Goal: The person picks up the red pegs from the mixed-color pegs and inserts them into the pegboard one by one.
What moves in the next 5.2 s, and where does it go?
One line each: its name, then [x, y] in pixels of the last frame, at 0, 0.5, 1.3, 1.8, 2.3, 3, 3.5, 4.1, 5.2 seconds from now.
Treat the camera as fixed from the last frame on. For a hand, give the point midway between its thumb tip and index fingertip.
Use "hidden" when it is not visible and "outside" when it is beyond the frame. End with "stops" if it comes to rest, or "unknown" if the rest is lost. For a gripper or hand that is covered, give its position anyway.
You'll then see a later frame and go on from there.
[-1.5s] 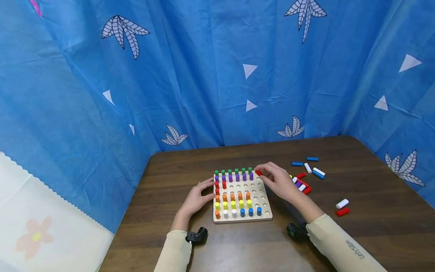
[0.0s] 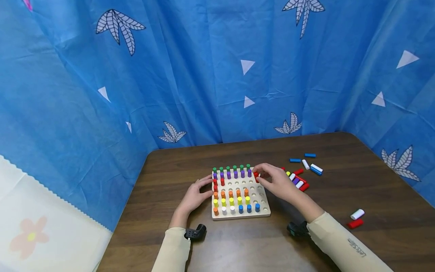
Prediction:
red wooden peg: [256, 175] [253, 175] [224, 183] stops
right hand: [255, 177] [251, 177] [223, 187] [220, 189] unknown

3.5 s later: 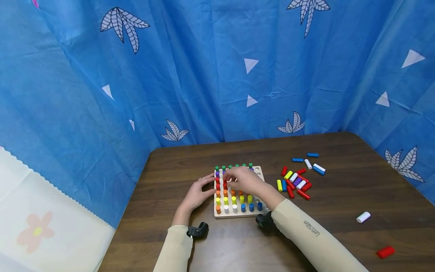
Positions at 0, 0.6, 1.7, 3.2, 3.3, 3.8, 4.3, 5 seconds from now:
red wooden peg: [385, 252] [385, 252] [385, 252] [387, 254] [386, 253] [385, 250] [373, 234] [347, 205]
right hand: [225, 185] [233, 180] [318, 184] [384, 251] [384, 252] [384, 252] [371, 234] [346, 203]

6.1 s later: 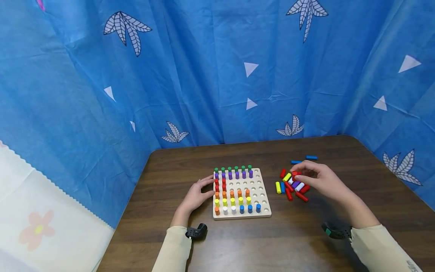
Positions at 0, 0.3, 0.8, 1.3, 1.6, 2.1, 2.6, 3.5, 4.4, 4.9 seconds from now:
red wooden peg: [296, 176] [283, 171] [267, 170] [254, 171] [247, 172] [238, 176] [233, 180] stops
right hand: [294, 175] [282, 170] [266, 168] [253, 170] [247, 172] [238, 176] [232, 180] [230, 183] [244, 178] [262, 178]

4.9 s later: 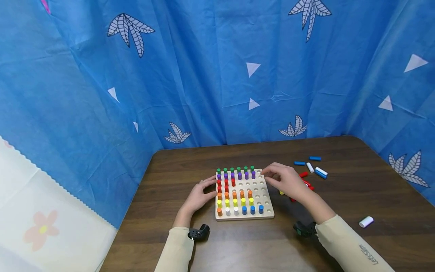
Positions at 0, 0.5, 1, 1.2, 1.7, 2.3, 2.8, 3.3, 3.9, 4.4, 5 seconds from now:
red wooden peg: [292, 199] [292, 199] [292, 199] [292, 199] [292, 199] [291, 194] [291, 194] [291, 193] [290, 186] [288, 182] [279, 178]
right hand: [264, 179] [284, 184] [298, 189] [298, 192] [296, 194] [293, 196] [293, 197] [292, 195] [292, 188] [289, 183] [280, 179]

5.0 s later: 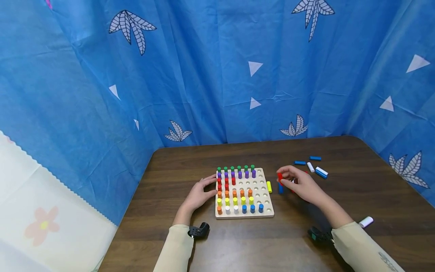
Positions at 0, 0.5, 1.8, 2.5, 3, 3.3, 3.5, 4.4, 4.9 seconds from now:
red wooden peg: [280, 178] [269, 177] [241, 180] [234, 185] stops
right hand: [280, 178] [268, 177] [240, 180] [233, 186] [233, 189] [233, 188] [233, 186] [244, 178] [255, 172]

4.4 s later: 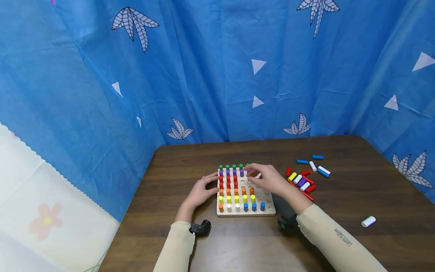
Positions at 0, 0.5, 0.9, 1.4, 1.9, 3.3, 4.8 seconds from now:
right hand: [246, 176] [257, 170] [268, 167] [280, 165] [286, 166] [288, 173] [288, 168]

